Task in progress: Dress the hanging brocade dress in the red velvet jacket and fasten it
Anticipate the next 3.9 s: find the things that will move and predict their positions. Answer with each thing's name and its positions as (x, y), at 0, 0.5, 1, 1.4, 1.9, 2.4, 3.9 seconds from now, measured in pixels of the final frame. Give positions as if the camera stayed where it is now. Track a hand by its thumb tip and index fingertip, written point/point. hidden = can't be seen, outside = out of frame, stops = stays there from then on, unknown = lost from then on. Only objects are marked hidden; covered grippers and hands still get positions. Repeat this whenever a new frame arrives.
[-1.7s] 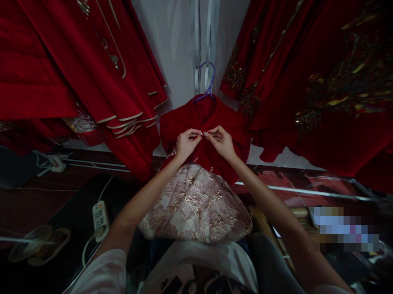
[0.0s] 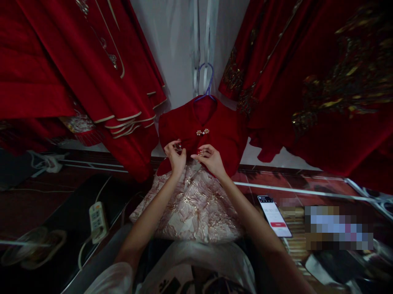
left hand: (183, 150)/(179, 142) (182, 147)/(181, 143) (182, 146)/(181, 144) (179, 151)/(178, 146) (172, 155)/(170, 153) (187, 164)/(185, 156) (186, 166)/(187, 163)
right hand: (194, 156)/(200, 150) (186, 146)/(187, 143) (186, 143)/(186, 142) (190, 150)/(188, 146) (202, 159)/(203, 159) (205, 168)/(208, 164) (190, 162)/(190, 161)

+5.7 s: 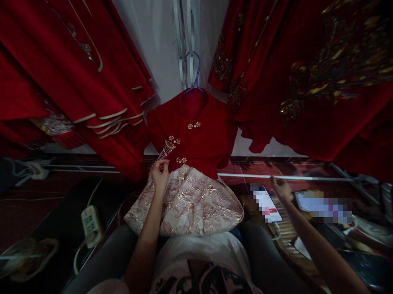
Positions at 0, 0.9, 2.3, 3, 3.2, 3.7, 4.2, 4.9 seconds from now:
red velvet jacket: (193, 132) (192, 133) (190, 133) (193, 132) (190, 132) (192, 129) (191, 127) (191, 112)
left hand: (167, 162)/(168, 161) (182, 166)/(181, 160) (175, 143)/(178, 141) (182, 127)/(183, 127) (195, 129)/(195, 125) (195, 125)/(199, 124) (195, 125)/(197, 126) (160, 114)/(160, 106)

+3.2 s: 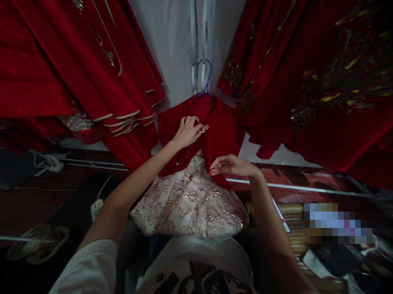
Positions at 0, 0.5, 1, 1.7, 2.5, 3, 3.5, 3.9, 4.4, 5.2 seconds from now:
red velvet jacket: (201, 134) (202, 131) (203, 129) (204, 115) (204, 123) (164, 159) stops
pink and gold brocade dress: (192, 195) (192, 195) (192, 195) (192, 195) (192, 195) (194, 185) (193, 190) (194, 190) (194, 190) (195, 184)
left hand: (203, 131)/(203, 128) (203, 127)/(208, 127) (204, 128)/(205, 129) (171, 116)/(171, 109) unknown
right hand: (216, 172)/(211, 170) (212, 161)/(208, 159) (212, 126)/(210, 124) (222, 116)/(235, 111) (235, 110)/(241, 121) (241, 116)/(239, 116) (243, 140)/(244, 142) (248, 111)/(245, 111) (262, 117)/(259, 119) (245, 105)/(243, 106)

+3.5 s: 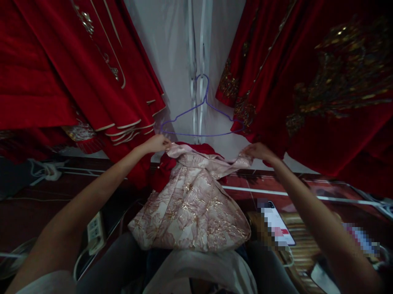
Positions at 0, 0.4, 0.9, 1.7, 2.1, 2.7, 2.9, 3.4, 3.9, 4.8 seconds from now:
red velvet jacket: (165, 167) (165, 167) (165, 167) (165, 167) (165, 167) (161, 167) (160, 157) (186, 145) (187, 134) (201, 131)
pink and gold brocade dress: (193, 200) (195, 200) (194, 199) (196, 192) (193, 190) (196, 193) (196, 193) (198, 190) (194, 201) (194, 201)
left hand: (172, 144)/(171, 148) (204, 148)/(203, 150) (203, 145)/(204, 148) (165, 132)/(166, 135) (168, 125)/(169, 128) (165, 164)/(165, 159) (161, 141)/(161, 142) (186, 111)/(184, 112) (177, 111)/(179, 116) (186, 121)/(184, 119)
right hand: (242, 148)/(243, 150) (245, 120)/(243, 120) (259, 126)/(257, 128) (243, 114)/(240, 115) (242, 114)/(240, 116) (240, 115)/(238, 117) (240, 116)/(238, 117) (241, 118)/(240, 121) (208, 138)/(211, 140) (255, 126)/(254, 116)

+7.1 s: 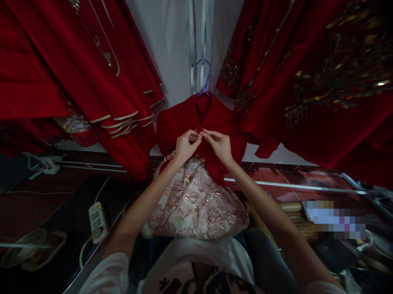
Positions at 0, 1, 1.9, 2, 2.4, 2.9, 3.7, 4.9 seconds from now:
left hand: (202, 137)/(200, 137) (201, 149)/(207, 155) (180, 149)/(182, 147) (179, 148)/(180, 144) (184, 147)/(185, 140) (183, 143)/(182, 140) (175, 159)/(176, 153) (177, 157)/(174, 152)
right hand: (205, 134)/(203, 130) (209, 145)/(213, 137) (188, 149)/(189, 145) (189, 147)/(190, 143) (191, 144)/(190, 141) (187, 141)/(186, 139) (200, 155)/(199, 153) (202, 163)/(203, 161)

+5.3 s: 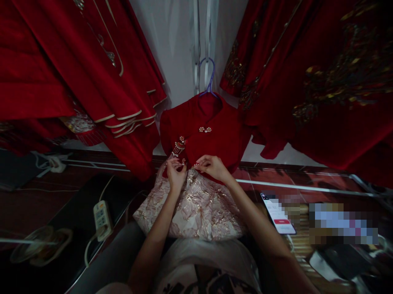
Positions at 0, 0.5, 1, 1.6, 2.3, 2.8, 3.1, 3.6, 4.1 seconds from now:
left hand: (185, 165)/(178, 160) (188, 164)/(186, 162) (188, 165)/(186, 162) (188, 165)/(187, 163) (188, 165)/(186, 162) (190, 165)/(188, 164) (183, 153)/(183, 152) (185, 143)/(186, 143) (204, 136)/(204, 131)
right hand: (194, 167)/(197, 165) (190, 161)/(191, 159) (190, 161)/(190, 159) (191, 160)/(190, 159) (199, 159)/(197, 158) (193, 165)/(193, 163) (198, 167)/(197, 165) (203, 168)/(200, 165) (216, 177)/(211, 175)

